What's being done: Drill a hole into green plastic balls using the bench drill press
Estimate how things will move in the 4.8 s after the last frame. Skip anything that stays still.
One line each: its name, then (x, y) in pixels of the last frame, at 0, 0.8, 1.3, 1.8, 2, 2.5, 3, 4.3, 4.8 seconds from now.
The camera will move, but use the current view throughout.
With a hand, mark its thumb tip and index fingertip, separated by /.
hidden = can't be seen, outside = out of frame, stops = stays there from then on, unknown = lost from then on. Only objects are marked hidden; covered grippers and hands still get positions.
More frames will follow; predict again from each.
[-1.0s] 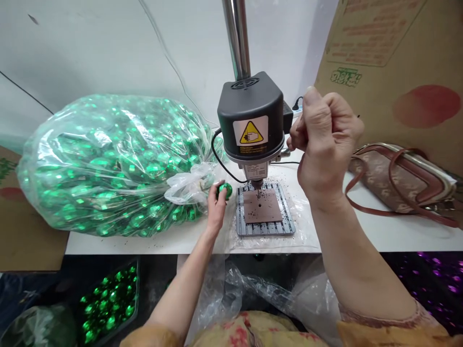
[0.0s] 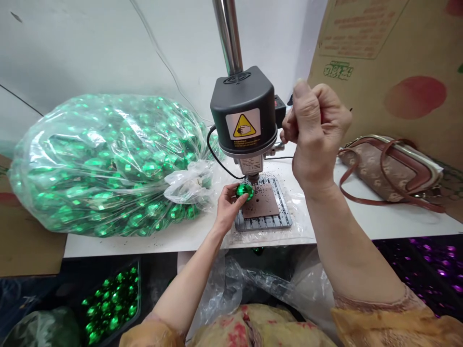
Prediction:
drill press feed lever with red knob: (289, 134) (287, 131) (287, 129) (288, 150) (287, 153) (285, 159) (285, 161) (284, 143) (285, 145)
green faceted plastic ball: (245, 192) (255, 191) (257, 197) (258, 196) (259, 196) (259, 197) (259, 197) hidden hidden
left hand: (247, 193)/(239, 186) (256, 194)/(250, 182) (264, 203)/(254, 190) (264, 203)/(254, 189) (264, 203)/(255, 189) (264, 203)/(255, 189) (265, 202)/(255, 189) (225, 175)/(222, 172) (242, 196)/(239, 188)
right hand: (299, 81)/(303, 122) (296, 58)/(301, 109) (303, 52)/(297, 107) (310, 118)/(304, 156) (307, 136)/(306, 169) (303, 163)/(310, 182) (302, 161)/(309, 183) (310, 104)/(304, 135) (311, 105)/(305, 134)

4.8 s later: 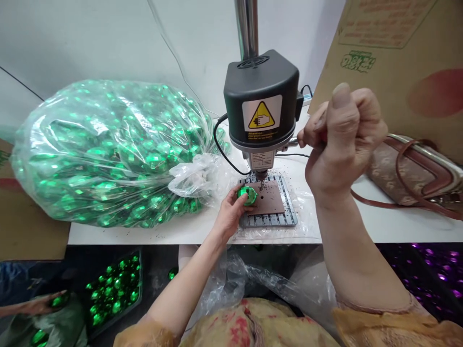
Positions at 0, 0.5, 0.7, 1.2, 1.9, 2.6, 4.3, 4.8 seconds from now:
drill press feed lever with red knob: (306, 138) (310, 137) (310, 137) (311, 138) (303, 149) (300, 157) (304, 132) (307, 133)
green faceted plastic ball: (247, 197) (258, 191) (259, 193) (263, 192) (264, 193) (264, 194) hidden hidden
left hand: (248, 192)/(244, 183) (264, 197)/(254, 182) (266, 199)/(257, 184) (271, 198)/(260, 182) stops
right hand: (347, 90)/(329, 126) (342, 92)/(328, 129) (341, 93)/(327, 129) (344, 90)/(329, 131) (329, 143)/(327, 174) (316, 170)/(324, 187) (335, 78)/(326, 120) (338, 78)/(329, 120)

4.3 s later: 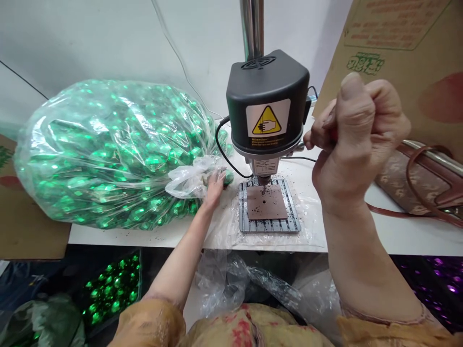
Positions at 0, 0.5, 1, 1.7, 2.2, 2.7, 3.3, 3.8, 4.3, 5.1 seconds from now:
drill press feed lever with red knob: (313, 140) (316, 141) (319, 140) (318, 150) (311, 157) (308, 164) (314, 140) (312, 140) (314, 140) (316, 141)
green faceted plastic ball: hidden (250, 203) (259, 197) (266, 198) (266, 198) (267, 198) (285, 256) hidden hidden hidden
right hand: (351, 82)/(337, 127) (356, 82)/(341, 127) (355, 83)/(342, 127) (364, 103)/(339, 151) (350, 148)/(334, 181) (332, 175)/(333, 196) (351, 80)/(340, 129) (357, 82)/(342, 130) (359, 82)/(341, 127) (357, 86)/(338, 125)

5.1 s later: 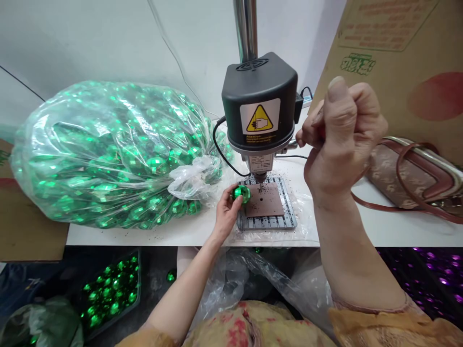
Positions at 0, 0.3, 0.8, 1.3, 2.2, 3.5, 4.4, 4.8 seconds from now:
drill press feed lever with red knob: (305, 137) (306, 137) (307, 137) (306, 146) (301, 156) (306, 139) hidden hidden
green faceted plastic ball: (242, 195) (252, 192) (260, 194) (262, 195) (262, 195) (263, 257) hidden hidden
open clear plastic bag: (263, 273) (263, 273) (263, 273) (263, 273) (263, 273) (263, 273) (274, 302) (271, 296)
left hand: (241, 192)/(237, 183) (255, 191)/(249, 182) (265, 197)/(258, 184) (268, 200)/(261, 185) (268, 199)/(261, 185) (269, 263)/(263, 249) (293, 323)/(292, 314) (294, 329)/(294, 313)
right hand: (338, 86)/(325, 122) (337, 87)/(327, 125) (338, 86)/(327, 126) (337, 113)/(326, 153) (319, 161)/(324, 184) (334, 74)/(332, 119) unknown

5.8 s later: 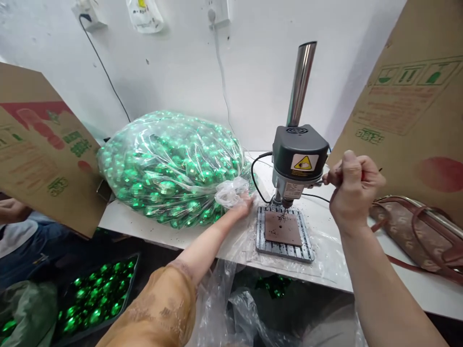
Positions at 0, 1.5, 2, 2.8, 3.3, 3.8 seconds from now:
drill press feed lever with red knob: (329, 178) (333, 178) (332, 180) (325, 189) (325, 191) (329, 176)
green faceted plastic ball: hidden (280, 219) (283, 221) (283, 222) (284, 221) (276, 227)
left hand: (259, 198)/(258, 195) (285, 224)/(278, 209) (290, 229)/(282, 213) (289, 230)/(282, 213) (290, 230)/(282, 213) (286, 241)/(275, 224)
right hand: (346, 155)/(344, 176) (351, 154)/(347, 176) (352, 158)/(347, 182) (343, 189)/(348, 209) (338, 199)/(345, 216) (348, 144)/(352, 168)

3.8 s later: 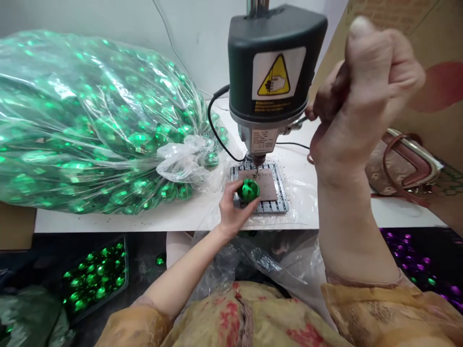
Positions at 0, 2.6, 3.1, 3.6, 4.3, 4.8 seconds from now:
drill press feed lever with red knob: (315, 112) (331, 113) (318, 111) (320, 106) stops
green faceted plastic ball: hidden hidden hidden hidden (243, 182) (251, 178)
open clear plastic bag: (257, 260) hidden (266, 267) stops
right hand: (364, 22)/(359, 84) (392, 9)/(358, 86) (375, 21)/(347, 91) (377, 20)/(344, 95) (376, 19)/(343, 90) (380, 17)/(347, 89)

